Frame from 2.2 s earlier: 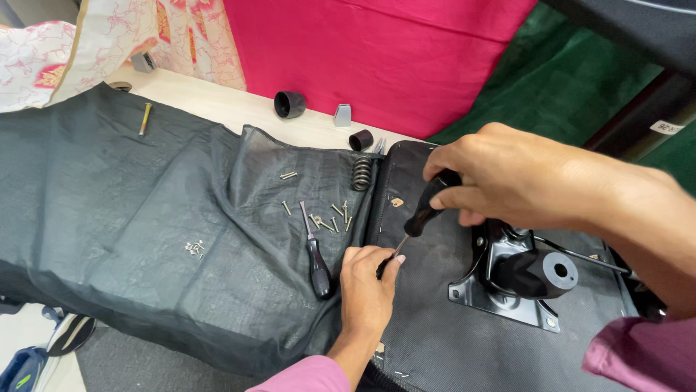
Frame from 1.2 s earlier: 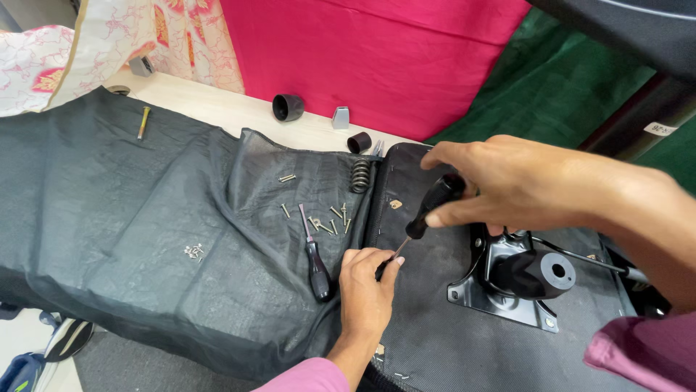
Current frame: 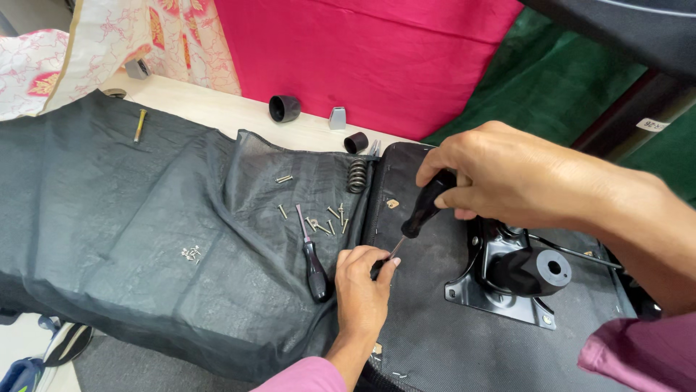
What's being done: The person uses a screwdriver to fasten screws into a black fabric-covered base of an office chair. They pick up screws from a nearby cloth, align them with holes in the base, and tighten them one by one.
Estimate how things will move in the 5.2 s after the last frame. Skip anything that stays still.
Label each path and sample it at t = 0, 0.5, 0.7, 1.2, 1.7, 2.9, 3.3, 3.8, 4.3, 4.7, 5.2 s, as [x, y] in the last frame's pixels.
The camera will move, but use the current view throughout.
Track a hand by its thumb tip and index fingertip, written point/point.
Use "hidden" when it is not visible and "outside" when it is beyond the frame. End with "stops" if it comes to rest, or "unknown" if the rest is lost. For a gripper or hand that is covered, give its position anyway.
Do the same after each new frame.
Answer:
right hand: [426, 202]/[423, 178] [445, 216]/[422, 181] [427, 205]/[425, 189] [429, 215]/[409, 189] [421, 208]/[459, 201] [416, 222]/[427, 184] [430, 225]/[440, 173] [429, 219]/[427, 189] [412, 223]/[426, 212] [419, 228]/[422, 217] [451, 223]/[422, 183]

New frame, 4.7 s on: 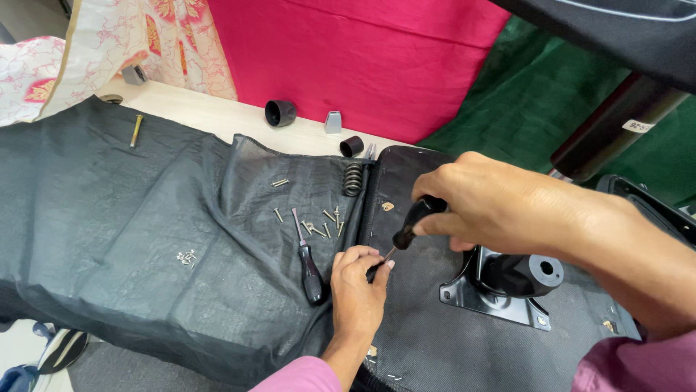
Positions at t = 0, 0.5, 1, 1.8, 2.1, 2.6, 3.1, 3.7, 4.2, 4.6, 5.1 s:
right hand: [412, 228]/[415, 219] [444, 224]/[415, 185] [410, 218]/[436, 189] [414, 224]/[414, 186] [418, 216]/[435, 194] [409, 228]/[421, 206] [409, 209]/[452, 199] [409, 223]/[405, 190] [411, 209]/[445, 210] [420, 199]/[449, 209] [405, 209]/[452, 206]

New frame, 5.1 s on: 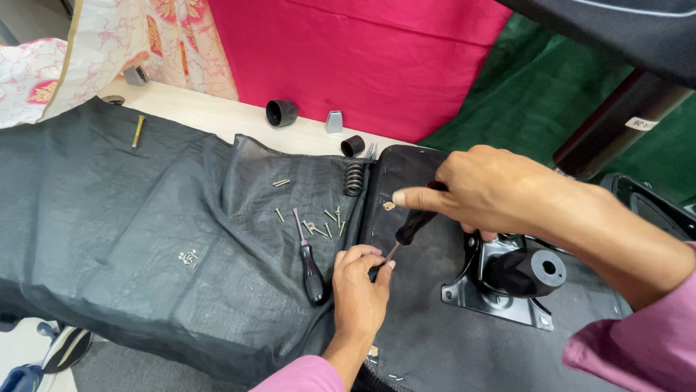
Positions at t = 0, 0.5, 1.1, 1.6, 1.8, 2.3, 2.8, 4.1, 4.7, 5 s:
right hand: [408, 210]/[455, 207] [418, 225]/[433, 200] [413, 205]/[461, 216] [416, 230]/[437, 215] [419, 221]/[480, 229] [405, 212]/[451, 221] [413, 237]/[415, 199] [394, 235]/[423, 211] [391, 217]/[419, 232] [399, 230]/[415, 206]

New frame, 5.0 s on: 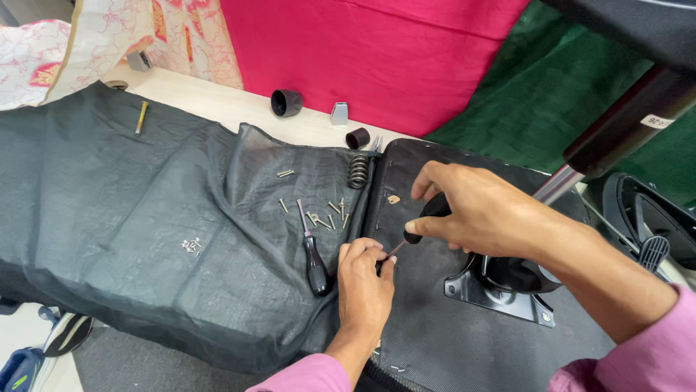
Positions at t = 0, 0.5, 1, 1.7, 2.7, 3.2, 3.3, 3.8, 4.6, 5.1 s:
black-handled screwdriver: [418, 230] [407, 225] [411, 226] [408, 224] [422, 253] [380, 238] [377, 233] [365, 227] [387, 229] [469, 154]
silver screw: [284, 206] [284, 206] [284, 206] [284, 206] [284, 206] [284, 206] [284, 206] [274, 195] [306, 176] [388, 172]
left hand: [391, 259]/[385, 260] [390, 258]/[385, 257] [391, 258]/[386, 260] [391, 257]/[386, 259] [365, 255]/[359, 244] [297, 235]/[292, 229] [289, 230]/[282, 226] [285, 208]/[269, 198] [320, 192]/[316, 179] [388, 191]/[370, 139]
right hand: [404, 222]/[420, 199] [391, 217]/[415, 204] [416, 223]/[433, 210] [401, 225]/[410, 206] [426, 260]/[438, 266] [381, 253]/[387, 246] [376, 247]/[388, 235] [364, 243]/[377, 226] [388, 233]/[411, 227] [473, 147]/[514, 129]

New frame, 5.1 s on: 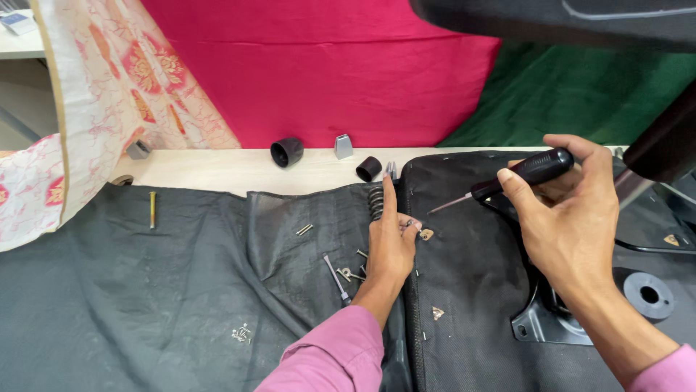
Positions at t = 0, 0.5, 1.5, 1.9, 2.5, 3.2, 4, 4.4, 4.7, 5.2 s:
black-handled screwdriver: [502, 183] [508, 180] [453, 171] [443, 173] [446, 170] [443, 176] [440, 176] [453, 175] [443, 179] [440, 176]
silver screw: [411, 223] [424, 226] [425, 224] [425, 223] [427, 225] [427, 227] [426, 226] [426, 229] [426, 227] [428, 223]
left hand: [415, 226]/[380, 176] [426, 231]/[406, 175] [429, 230]/[408, 190] [429, 230]/[409, 193] [428, 230]/[406, 194] [429, 230]/[409, 197] [428, 231]/[409, 206] [433, 232]/[413, 208] [431, 231]/[416, 208] [450, 262]/[418, 217]
right hand: [506, 174]/[551, 141] [509, 170]/[539, 122] [449, 169]/[461, 106] [443, 164]/[440, 124] [440, 157]/[451, 131] [409, 165]/[435, 136] [420, 169]/[438, 143] [428, 169]/[439, 147] [424, 161]/[463, 154] [429, 169]/[430, 142]

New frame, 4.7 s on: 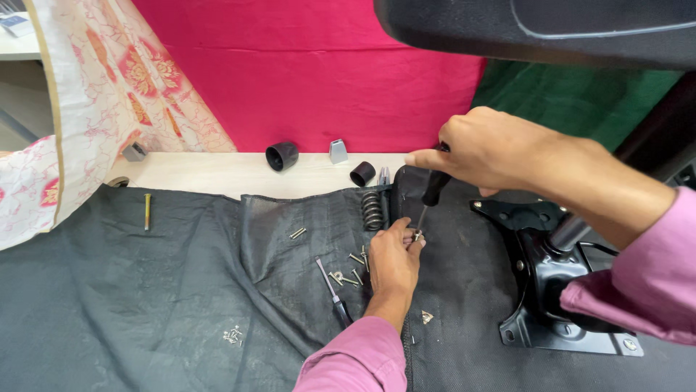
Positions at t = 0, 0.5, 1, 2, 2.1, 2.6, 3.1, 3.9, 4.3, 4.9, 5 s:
black-handled screwdriver: [434, 188] [431, 185] [434, 189] [435, 195] [432, 195] [438, 193] [436, 190] [444, 199] [434, 196] stops
left hand: [423, 239]/[408, 216] [440, 270]/[409, 225] [441, 268]/[416, 237] stops
right hand: [415, 170]/[454, 164] [420, 178]/[422, 151] [436, 168]/[473, 163] [424, 194]/[422, 166] [428, 182]/[462, 181] [430, 156]/[479, 176] [420, 191]/[430, 156] [434, 202]/[436, 173] [419, 191]/[435, 171] [419, 175]/[452, 164] [408, 192]/[419, 161]

